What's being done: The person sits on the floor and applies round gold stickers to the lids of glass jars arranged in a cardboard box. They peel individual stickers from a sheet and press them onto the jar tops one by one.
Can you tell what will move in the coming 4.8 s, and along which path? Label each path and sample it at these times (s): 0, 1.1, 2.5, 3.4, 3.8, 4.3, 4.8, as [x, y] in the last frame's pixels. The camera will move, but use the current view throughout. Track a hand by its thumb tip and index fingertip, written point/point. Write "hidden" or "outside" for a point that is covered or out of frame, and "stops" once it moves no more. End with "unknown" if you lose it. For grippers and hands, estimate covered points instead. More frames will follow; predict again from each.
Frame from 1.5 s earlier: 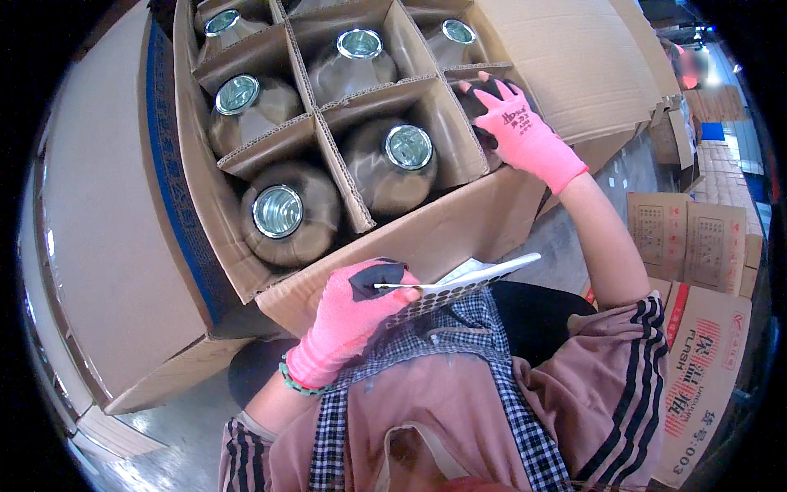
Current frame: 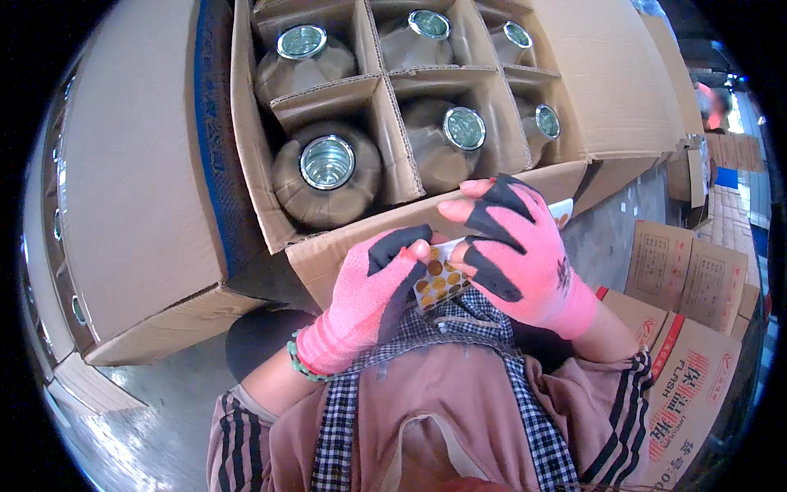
sheet of round gold stickers: [453, 271] [453, 268] [481, 296] [450, 249] [442, 260] [440, 260] [477, 241]
left hand: [423, 242]/[438, 239] [440, 255]/[447, 248] [470, 270]/[461, 263] [437, 249]/[444, 239] [427, 259]/[431, 244] [429, 262]/[426, 239] [434, 236]/[437, 214]
right hand: [472, 265]/[470, 248] [484, 260]/[486, 231] [337, 199]/[335, 188] [466, 258]/[473, 231] [458, 258]/[452, 235] [457, 251]/[448, 241] [411, 146]/[408, 124]

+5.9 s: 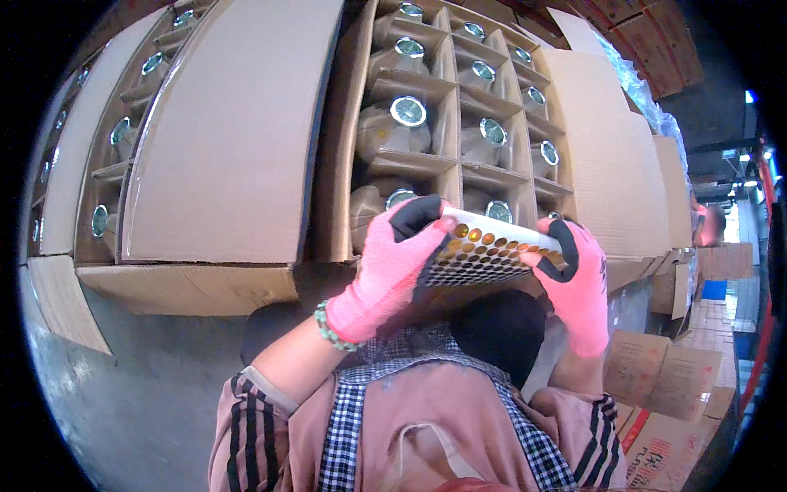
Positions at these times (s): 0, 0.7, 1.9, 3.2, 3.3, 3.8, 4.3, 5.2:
sheet of round gold stickers: [487, 250] [468, 252] [462, 262] [462, 259] [460, 258] [462, 254] [445, 256] [448, 259]
left hand: [452, 227]/[452, 213] [415, 267]/[356, 193] [411, 281]/[405, 266] [408, 269]/[392, 263] [403, 268]/[391, 262] [401, 267]/[394, 257] [400, 252]/[394, 241] [406, 252]/[402, 243]
right hand: [521, 261]/[540, 227] [517, 252]/[518, 223] [505, 270]/[517, 255] [512, 257]/[521, 237] [510, 255]/[520, 232] [509, 244]/[520, 229] [527, 228]/[534, 218] [501, 175]/[506, 158]

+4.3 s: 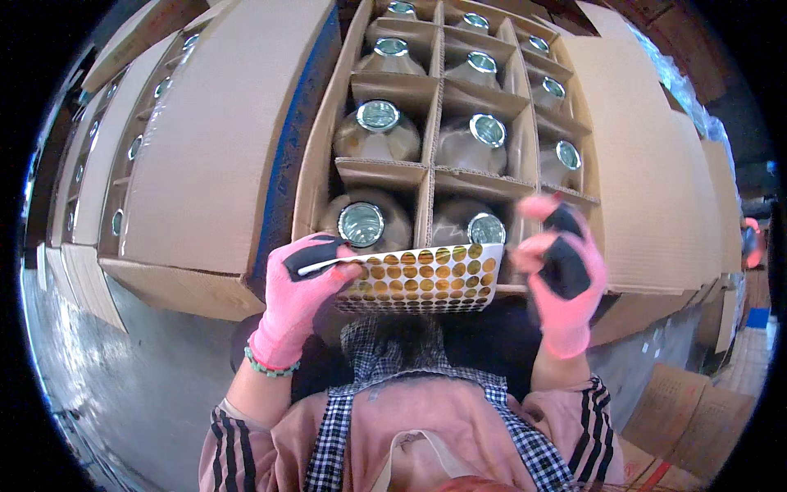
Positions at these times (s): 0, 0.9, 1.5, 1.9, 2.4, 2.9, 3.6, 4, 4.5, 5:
sheet of round gold stickers: [412, 278] [416, 283] [408, 275] [420, 275] [416, 274] [407, 276] [409, 275] [405, 274] [404, 298] [442, 252]
left hand: [357, 271]/[353, 259] [366, 271]/[365, 261] [359, 268]/[354, 255] [362, 265]/[359, 254] [360, 263]/[356, 251] [364, 265]/[361, 251] [364, 266]/[359, 254] [360, 262]/[353, 251] [339, 277]/[332, 263] [383, 231]/[377, 219]
right hand: [518, 249]/[523, 235] [481, 180]/[490, 158] [485, 265]/[490, 254] [563, 157]/[568, 146] [552, 160]/[543, 140] [470, 272]/[479, 251] [474, 269]/[480, 252] [474, 272]/[474, 254] [552, 79]/[557, 69] [534, 97]/[524, 78]

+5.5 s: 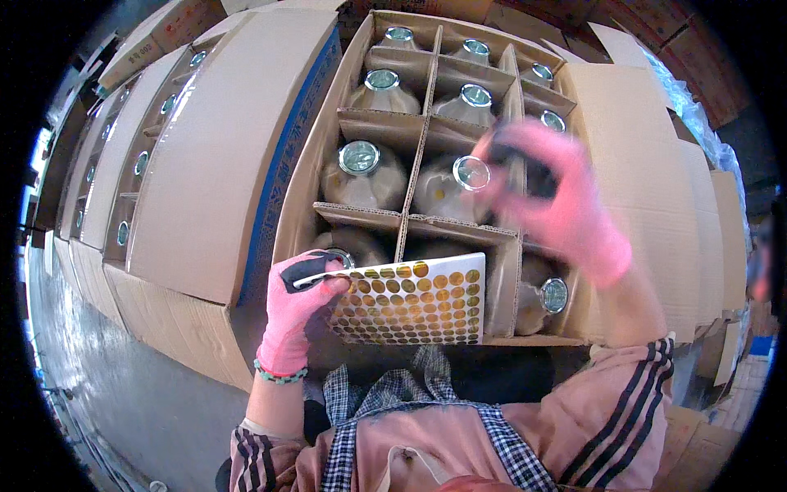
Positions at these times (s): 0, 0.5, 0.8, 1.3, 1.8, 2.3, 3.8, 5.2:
sheet of round gold stickers: [406, 300] [409, 302] [401, 304] [407, 301] [410, 296] [407, 297] [405, 295] [392, 291]
left hand: [346, 284]/[341, 272] [358, 288]/[354, 274] [354, 282]/[351, 269] [355, 278]/[349, 266] [356, 272]/[354, 264] [355, 272]/[353, 263] [357, 263]/[356, 253] [344, 258]/[344, 248]
right hand: [487, 174]/[494, 152] [445, 263]/[454, 250] [451, 273]/[439, 252] [460, 238]/[451, 220] [460, 107]/[456, 96] [424, 112]/[440, 101] [373, 89]/[380, 76] [410, 241]/[419, 225]

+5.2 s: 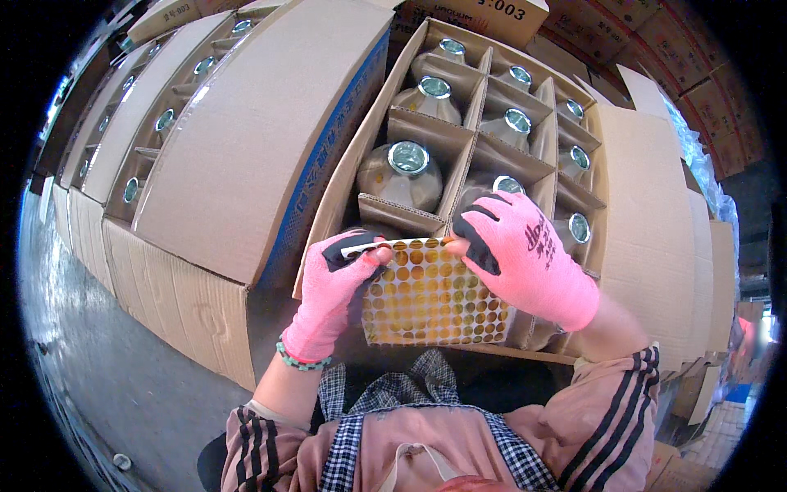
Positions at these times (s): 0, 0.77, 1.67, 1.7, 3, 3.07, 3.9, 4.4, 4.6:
sheet of round gold stickers: [433, 293] [433, 296] [341, 184] [344, 185] [418, 145] [417, 143] [415, 147] stops
left hand: [388, 255]/[385, 246] [365, 259]/[360, 243] [323, 102]/[321, 110] [324, 104]/[322, 110] [394, 96]/[397, 87] [392, 93]/[394, 85] [394, 92]/[397, 95] [389, 89]/[394, 94] [386, 90]/[391, 95]
right hand: [458, 248]/[468, 233] [556, 129]/[557, 125] [559, 107]/[566, 105] [558, 108]/[564, 106] [443, 102]/[457, 88] [441, 99]/[449, 84] [441, 100]/[448, 88] [442, 107]/[444, 92] [444, 100]/[452, 87]

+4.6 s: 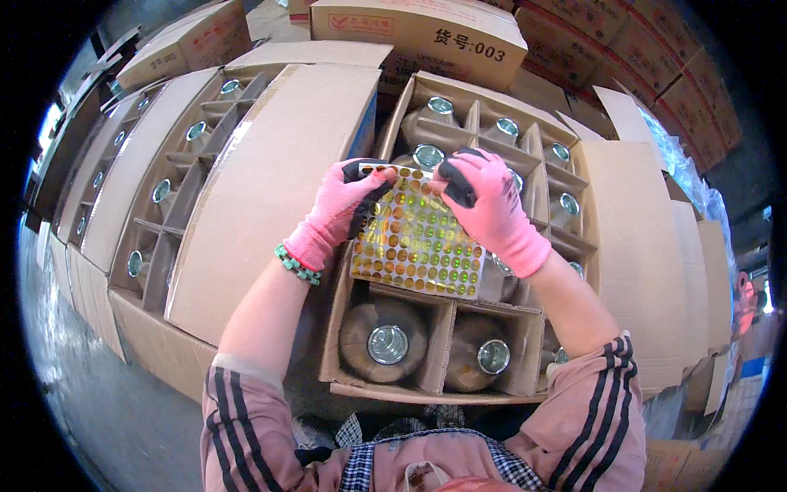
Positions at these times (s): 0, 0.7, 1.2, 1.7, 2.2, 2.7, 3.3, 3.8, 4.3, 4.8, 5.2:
sheet of round gold stickers: [416, 234] [424, 240] [423, 236] [419, 232] [414, 230] [414, 225] [416, 223] [422, 227] [393, 177] [185, 332] outside
large cardboard box flap: [266, 184] [266, 184] [266, 184] [266, 184] [266, 184] [266, 184] [266, 184] [266, 184] [266, 184] [259, 177] [311, 161]
left hand: [386, 172]/[390, 174] [390, 179]/[391, 181] [394, 177]/[393, 179] [396, 176]/[399, 169] [395, 171]/[395, 169] [387, 172]/[389, 172] [400, 170]/[401, 172] [405, 170]/[407, 169] [328, 138]/[339, 144] [128, 279]/[143, 275] [241, 467]/[237, 431]
right hand: [444, 181]/[451, 168] [500, 130]/[501, 127] [458, 108]/[469, 109] [420, 177]/[435, 171] [426, 181]/[425, 168] [427, 129]/[433, 120] [427, 118]/[433, 100] [449, 93]/[455, 73] [520, 379]/[532, 360] [512, 395]/[523, 376] [535, 393]/[545, 375]

